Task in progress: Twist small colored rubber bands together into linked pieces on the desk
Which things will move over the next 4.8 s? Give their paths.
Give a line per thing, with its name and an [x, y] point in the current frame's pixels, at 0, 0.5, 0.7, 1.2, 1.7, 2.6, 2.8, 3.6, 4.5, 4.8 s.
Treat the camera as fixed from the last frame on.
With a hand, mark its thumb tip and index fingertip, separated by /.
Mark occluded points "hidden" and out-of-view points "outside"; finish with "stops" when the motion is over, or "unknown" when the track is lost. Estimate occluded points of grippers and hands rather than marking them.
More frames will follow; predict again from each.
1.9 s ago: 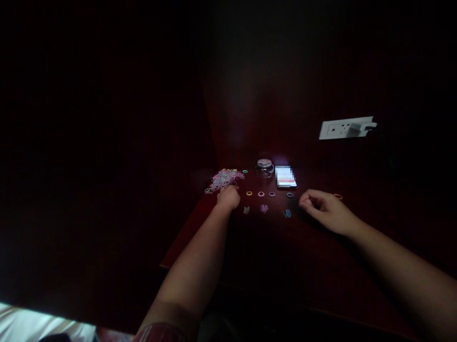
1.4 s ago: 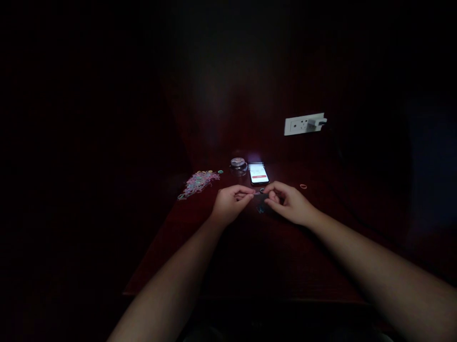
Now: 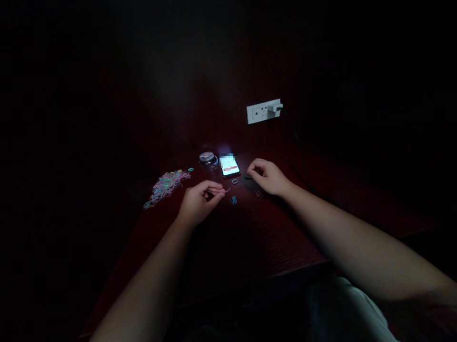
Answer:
purple rubber band: [227, 191] [227, 190] [230, 192] [230, 195] [226, 197] [209, 200] [211, 203] stops
left hand: [224, 194]/[222, 189] [226, 195]/[224, 190] [228, 198]/[227, 191] [227, 197]/[228, 192] [220, 197]/[223, 192] [206, 199]/[213, 194] [202, 203]/[211, 196] [206, 203]/[212, 199] [187, 190]/[185, 186] [187, 189]/[184, 186]
right hand: [249, 172]/[249, 176] [240, 186]/[239, 186] [235, 193]/[231, 190] [236, 196]/[235, 197] [237, 194]/[236, 195] [240, 186]/[239, 184] stops

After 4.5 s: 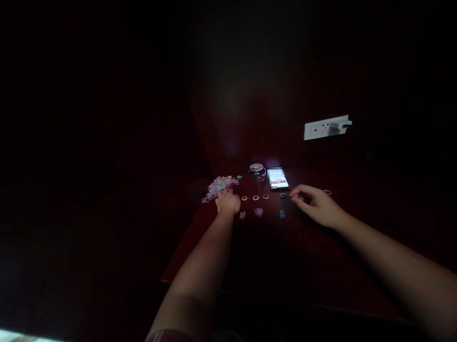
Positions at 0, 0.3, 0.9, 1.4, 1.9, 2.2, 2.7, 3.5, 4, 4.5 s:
pink rubber band: hidden hidden hidden hidden [239, 186] [283, 195] [287, 196] [310, 207] stops
left hand: [236, 194]/[234, 191] [236, 194]/[233, 190] [233, 192]/[230, 191] [232, 192]/[232, 192] [241, 186]/[239, 184] [278, 195]/[278, 192] [282, 199]/[283, 195] [278, 201]/[278, 197] [281, 206]/[283, 202] [284, 210]/[287, 206]
right hand: [292, 199]/[291, 199] [293, 198]/[291, 199] [292, 198]/[291, 198] [293, 197]/[292, 197] [291, 199]/[290, 200] [288, 202]/[286, 197] [291, 198]/[290, 199] [313, 204]/[312, 206] [314, 207]/[312, 209] [313, 209]/[308, 209]

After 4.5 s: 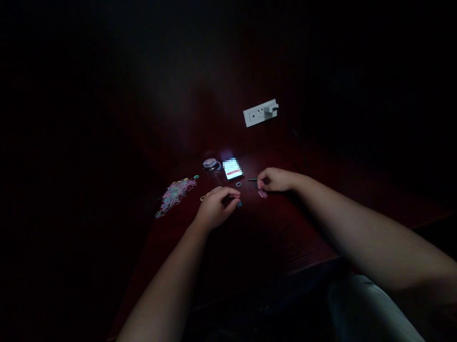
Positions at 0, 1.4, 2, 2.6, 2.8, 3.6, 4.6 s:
left hand: [238, 199]/[240, 195] [237, 199]/[240, 195] [222, 189]/[223, 184] [198, 190]/[191, 190] [198, 191]/[192, 191] [167, 215]/[169, 207] [169, 219]/[169, 218]
right hand: [265, 189]/[261, 191] [261, 191]/[261, 191] [262, 192]/[262, 192] [259, 191]/[263, 191] stops

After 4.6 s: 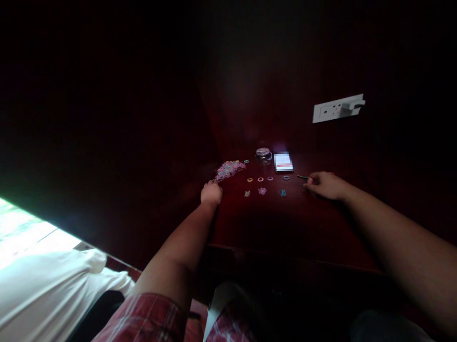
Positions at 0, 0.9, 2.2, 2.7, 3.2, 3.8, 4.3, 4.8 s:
yellow rubber band: hidden [222, 183] [281, 185] [280, 185] [276, 185] [244, 192] stops
left hand: [220, 187]/[220, 186] [227, 186]/[226, 182] [277, 185]/[277, 172] [275, 185]/[276, 174] [272, 184]/[273, 175] [241, 192]/[241, 187] [242, 195]/[244, 189] [240, 193]/[245, 189]
right hand: [303, 187]/[311, 188] [301, 184]/[310, 186] [285, 182]/[284, 183] [285, 184]/[285, 186] [286, 183]/[286, 185] [293, 178]/[295, 179] [294, 177]/[295, 178] [302, 170]/[302, 172]

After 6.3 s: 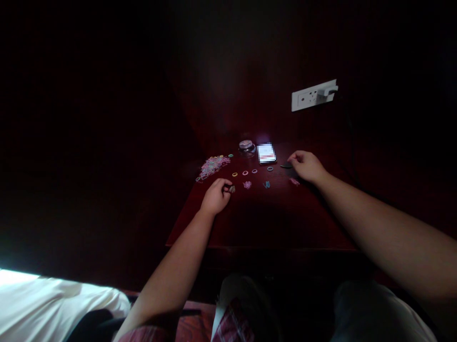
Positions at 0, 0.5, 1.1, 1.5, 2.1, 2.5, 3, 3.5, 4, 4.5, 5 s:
blue rubber band: hidden hidden hidden hidden hidden hidden [235, 162] [264, 169] [269, 170] stops
left hand: [225, 194]/[231, 186] [229, 196]/[237, 190] [229, 194]/[235, 192] [219, 185]/[214, 181] [216, 179]/[208, 180] [209, 178]/[207, 173] [235, 162]/[233, 159] [262, 169]/[259, 164] [267, 173]/[265, 167] [264, 172]/[261, 163] [264, 171]/[261, 162]
right hand: [290, 160]/[289, 163] [290, 161]/[288, 163] [290, 161]/[289, 164] [290, 161]/[289, 163] [289, 161]/[288, 163] [288, 161]/[287, 162] [281, 165]/[281, 167] [271, 174]/[269, 170] stops

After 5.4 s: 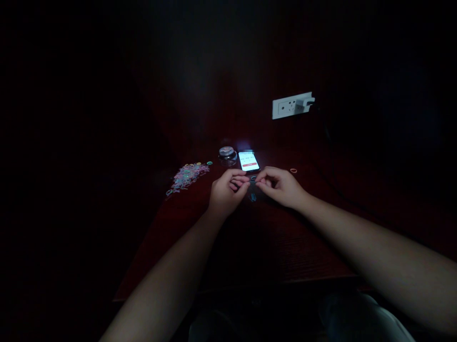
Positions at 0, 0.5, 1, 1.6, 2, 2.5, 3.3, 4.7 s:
blue rubber band: [253, 182] [253, 183] [253, 183] [254, 185] [254, 184] [253, 184] [247, 187] [253, 197]
left hand: [248, 184]/[245, 174] [249, 185]/[247, 176] [248, 186]/[247, 178] [251, 187]/[250, 182] [252, 189]/[251, 181] [251, 189]/[250, 182] [243, 192]/[246, 183] [249, 200]/[250, 197]
right hand: [257, 184]/[257, 184] [257, 185]/[258, 186] [257, 186]/[255, 185] [256, 185]/[255, 185] [257, 184]/[254, 186] [258, 185]/[257, 185] [264, 177]/[265, 179] [259, 199]/[256, 201]

